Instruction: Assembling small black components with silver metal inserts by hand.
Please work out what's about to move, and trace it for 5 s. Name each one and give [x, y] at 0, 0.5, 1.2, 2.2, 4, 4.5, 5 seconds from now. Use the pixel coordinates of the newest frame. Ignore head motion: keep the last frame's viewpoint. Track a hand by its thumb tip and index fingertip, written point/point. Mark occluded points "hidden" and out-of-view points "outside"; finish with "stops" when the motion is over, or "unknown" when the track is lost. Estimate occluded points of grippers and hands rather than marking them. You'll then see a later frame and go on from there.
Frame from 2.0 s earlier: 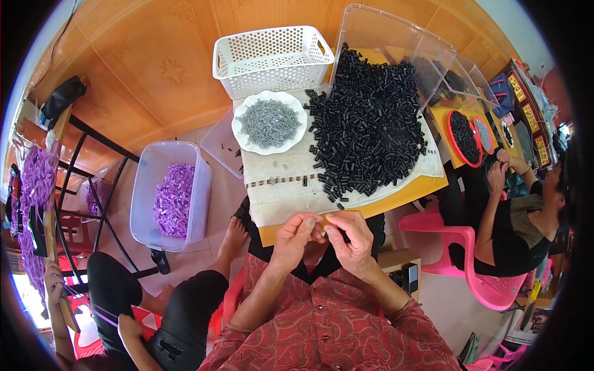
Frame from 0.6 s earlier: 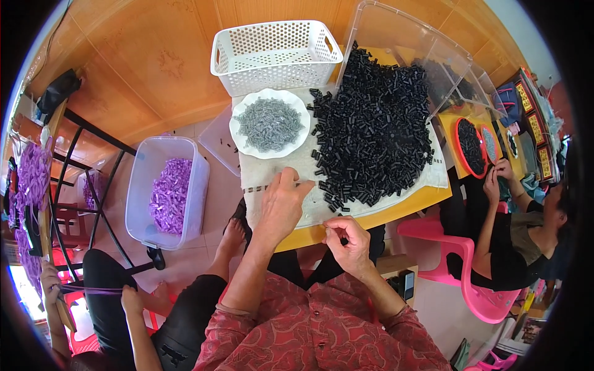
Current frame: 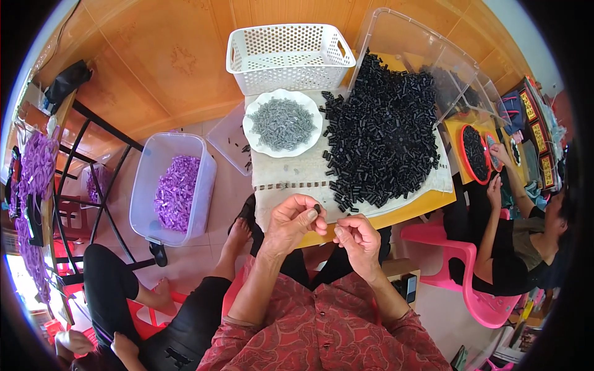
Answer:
black plastic clip shell: [317, 209] [315, 221] [323, 228] [328, 246] [327, 233] [327, 225] [326, 227]
black plastic clip shell: hidden hidden hidden hidden hidden [352, 210] [335, 227]
left hand: [312, 212]/[315, 204] [308, 224]/[319, 209] [311, 225]/[322, 219] [321, 246]/[327, 239] [319, 231]/[324, 228] [317, 225]/[323, 219] [315, 226]/[324, 218]
right hand: [338, 230]/[339, 224] [337, 238]/[337, 230] [334, 242]/[334, 234] [330, 252]/[337, 252] [376, 160]/[379, 156] [354, 214]/[353, 206] [340, 234]/[341, 226]

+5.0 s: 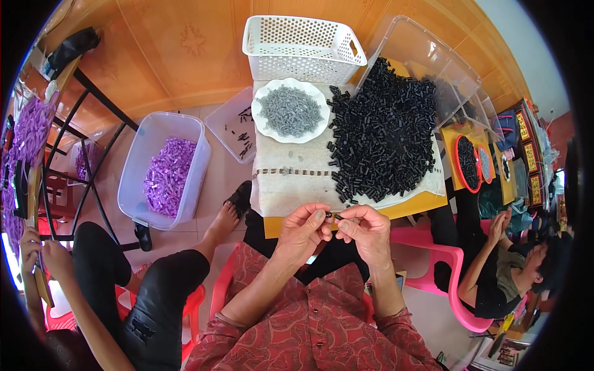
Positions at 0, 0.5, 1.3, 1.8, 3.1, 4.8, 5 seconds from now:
black plastic clip shell: [337, 216] [338, 222] [338, 222] [339, 221] [332, 221] [329, 224] [329, 225]
left hand: [317, 213]/[326, 206] [317, 214]/[328, 207] [321, 215]/[330, 209] [326, 221]/[334, 211] [317, 219]/[324, 207] stops
right hand: [341, 223]/[343, 215] [340, 230]/[342, 220] [340, 229]/[343, 220] [343, 228]/[346, 220] [332, 230]/[338, 226] [327, 232]/[335, 230] [328, 233]/[334, 230]

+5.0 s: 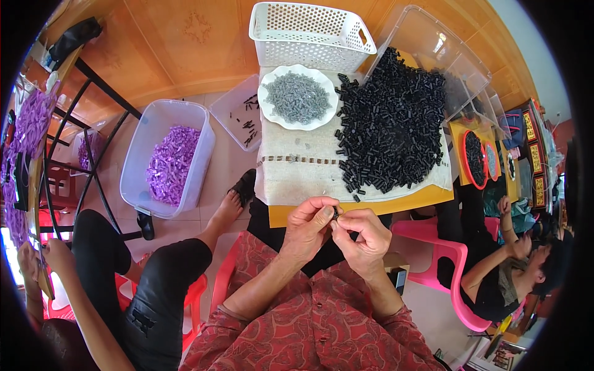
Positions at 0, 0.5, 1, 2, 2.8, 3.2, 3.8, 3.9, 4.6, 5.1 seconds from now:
black plastic clip shell: [335, 213] [335, 214] [338, 212] [329, 210] [332, 216] [338, 224] [339, 227] [339, 229] [343, 223] [344, 214]
right hand: [335, 223]/[342, 221] [331, 228]/[340, 219] [340, 220]/[347, 219] [334, 222]/[339, 215] [335, 224]/[345, 220] [332, 229]/[347, 213] [333, 233]/[345, 212] [332, 232]/[344, 212] [334, 223]/[346, 211] [329, 223]/[341, 203]

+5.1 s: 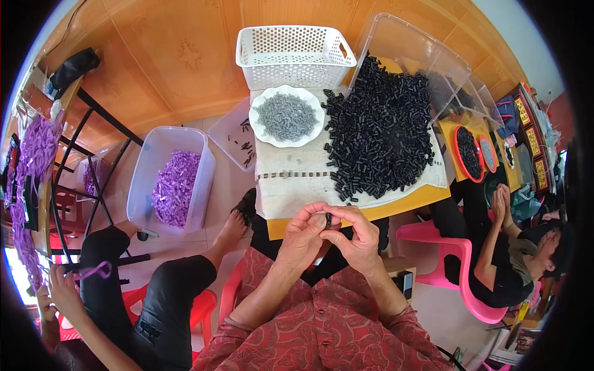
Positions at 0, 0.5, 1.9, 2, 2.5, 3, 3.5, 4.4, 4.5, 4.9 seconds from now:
black plastic clip shell: [328, 219] [328, 225] [264, 56] stops
black plastic clip shell: hidden hidden [348, 207] [348, 207] [348, 207] [348, 207] [349, 209] [342, 207] [337, 205] [332, 203]
left hand: [320, 217]/[326, 206] [322, 217]/[329, 209] [337, 201]/[339, 194] [340, 204]/[340, 197] [337, 203]/[336, 200] [338, 204]/[339, 199] [343, 211]/[347, 208] [335, 209]/[341, 201] [328, 203]/[336, 197] [323, 202]/[333, 196]
right hand: [323, 232]/[332, 212] [324, 230]/[333, 217] [356, 209]/[358, 201] [355, 210]/[356, 201] [356, 208]/[361, 203] [355, 210]/[361, 205] [351, 216]/[353, 210] [346, 216]/[347, 209] [344, 215]/[345, 207] [339, 209]/[338, 203]

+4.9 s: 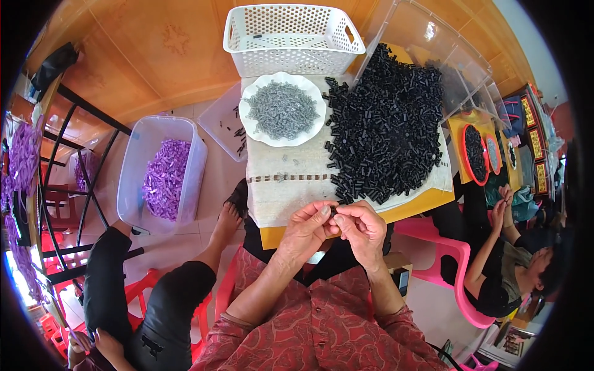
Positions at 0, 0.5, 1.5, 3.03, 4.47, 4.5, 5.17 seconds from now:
black plastic clip shell: [332, 211] [324, 205] [307, 194] [308, 200] [316, 217] [317, 218] [324, 224]
pinch of silver metal springs: hidden hidden [318, 148] [300, 155] stops
left hand: [322, 208]/[334, 202] [312, 200]/[316, 189] [299, 194]/[307, 185] [299, 199]/[305, 191] [308, 215]/[315, 207] [310, 217]/[316, 209] [314, 219]/[321, 212]
right hand: [340, 218]/[339, 212] [333, 179]/[332, 173] [321, 151]/[321, 144] [332, 157]/[328, 150] [323, 221]/[326, 220] [324, 222]/[327, 221] [325, 231]/[336, 231]

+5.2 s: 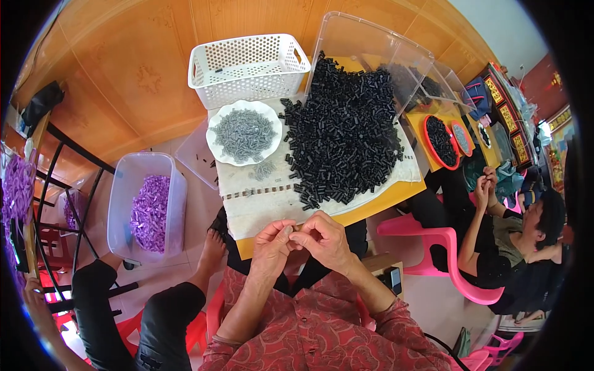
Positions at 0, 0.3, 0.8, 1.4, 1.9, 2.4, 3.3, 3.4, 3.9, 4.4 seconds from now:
black plastic clip shell: hidden hidden [340, 170] [319, 211] [310, 225] [312, 224] [314, 224] [312, 223] [309, 225] [304, 226]
right hand: [295, 235]/[305, 233] [337, 177]/[338, 172] [333, 172]/[335, 162] [319, 217]/[324, 201] [311, 230]/[315, 216] [312, 229]/[310, 214] [320, 225]/[314, 216] [319, 225]/[312, 216] [317, 229]/[312, 220] [306, 232]/[306, 221]

